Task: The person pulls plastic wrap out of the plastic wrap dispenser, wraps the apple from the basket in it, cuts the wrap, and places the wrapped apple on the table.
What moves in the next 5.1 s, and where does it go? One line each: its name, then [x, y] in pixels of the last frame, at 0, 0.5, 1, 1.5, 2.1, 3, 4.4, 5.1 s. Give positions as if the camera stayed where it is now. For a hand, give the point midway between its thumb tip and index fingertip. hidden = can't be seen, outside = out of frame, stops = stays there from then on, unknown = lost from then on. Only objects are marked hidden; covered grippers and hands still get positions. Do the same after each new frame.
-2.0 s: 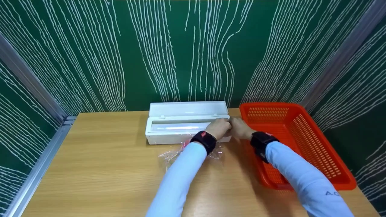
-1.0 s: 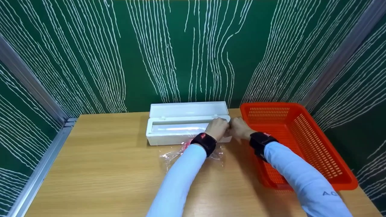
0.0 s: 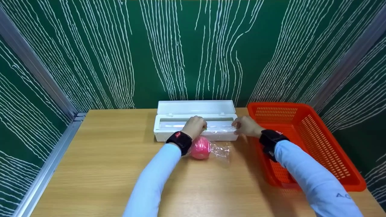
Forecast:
clear plastic wrap sheet: [212, 146] [213, 146] [212, 145] [211, 146] [211, 146] [201, 142] [193, 145] [194, 146]
left hand: [213, 127] [212, 127] [213, 125] [211, 126] [207, 127] [197, 127] [179, 127] [170, 128]
right hand: [241, 128] [227, 128] [221, 129] stops

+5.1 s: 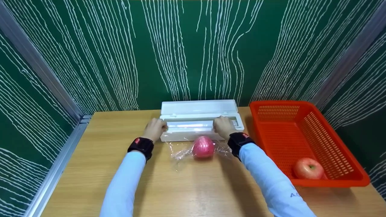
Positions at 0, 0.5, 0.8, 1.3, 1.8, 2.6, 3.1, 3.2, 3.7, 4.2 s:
pink-red apple: [203, 148] [203, 148] [203, 148] [207, 145] [207, 146] [219, 155] [218, 169] [219, 170] [214, 174] [208, 176]
clear plastic wrap sheet: [198, 145] [197, 145] [199, 146] [211, 145] [213, 145] [219, 161] [219, 176] [220, 176] [214, 179] [208, 179]
right hand: [224, 128] [224, 128] [224, 129] [224, 129] [224, 133] [229, 153] [230, 166] [231, 167] [225, 170] [221, 175]

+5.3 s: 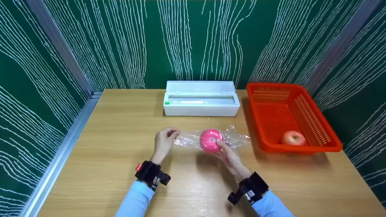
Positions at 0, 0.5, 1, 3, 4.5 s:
pink-red apple: [211, 140] [212, 139] [207, 142] [209, 139] [201, 144]
left hand: [187, 131] [190, 134] [187, 128] [189, 133] [202, 138]
right hand: [225, 138] [225, 136] [220, 140] [221, 137] [217, 141]

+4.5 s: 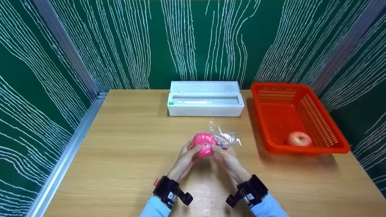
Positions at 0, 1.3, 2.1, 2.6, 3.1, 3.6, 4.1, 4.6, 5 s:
pink-red apple: [204, 145] [201, 153] [208, 154] [209, 156] [213, 159] [203, 147] [203, 149] [205, 150] [209, 148]
clear plastic wrap sheet: [218, 139] [212, 151] [215, 151] [210, 154] [213, 158] [204, 145] [203, 148] [205, 150] [209, 148]
left hand: [205, 139] [205, 149] [212, 151] [213, 151] [217, 153] [206, 142] [203, 138] [207, 141] [211, 140]
right hand: [221, 142] [230, 134] [230, 131] [222, 135] [210, 137] [218, 143] [213, 148] [215, 150] [218, 146]

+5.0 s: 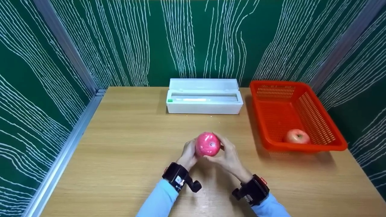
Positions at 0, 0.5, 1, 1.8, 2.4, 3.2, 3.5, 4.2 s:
pink-red apple: [207, 145] [204, 144] [203, 144] [199, 146] [204, 144] [170, 135] [140, 128] [136, 130]
clear plastic wrap sheet: [207, 145] [204, 144] [203, 144] [199, 146] [204, 144] [170, 135] [140, 128] [136, 130]
left hand: [210, 137] [206, 132] [205, 132] [203, 134] [207, 135] [177, 134] [147, 127] [145, 128]
right hand: [216, 143] [211, 143] [210, 142] [210, 143] [214, 143] [218, 139] [224, 138] [228, 147]

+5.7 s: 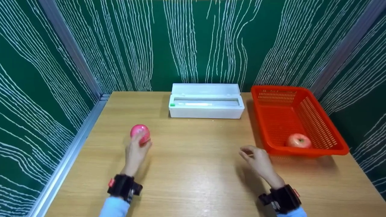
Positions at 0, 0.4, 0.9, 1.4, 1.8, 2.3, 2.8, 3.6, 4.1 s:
left hand: [157, 137] [186, 125] [192, 103] [191, 106] [191, 106] [192, 104] [190, 98] [189, 85] [188, 79]
right hand: [247, 150] [241, 134] [236, 105] [235, 108] [234, 108] [233, 105] unknown

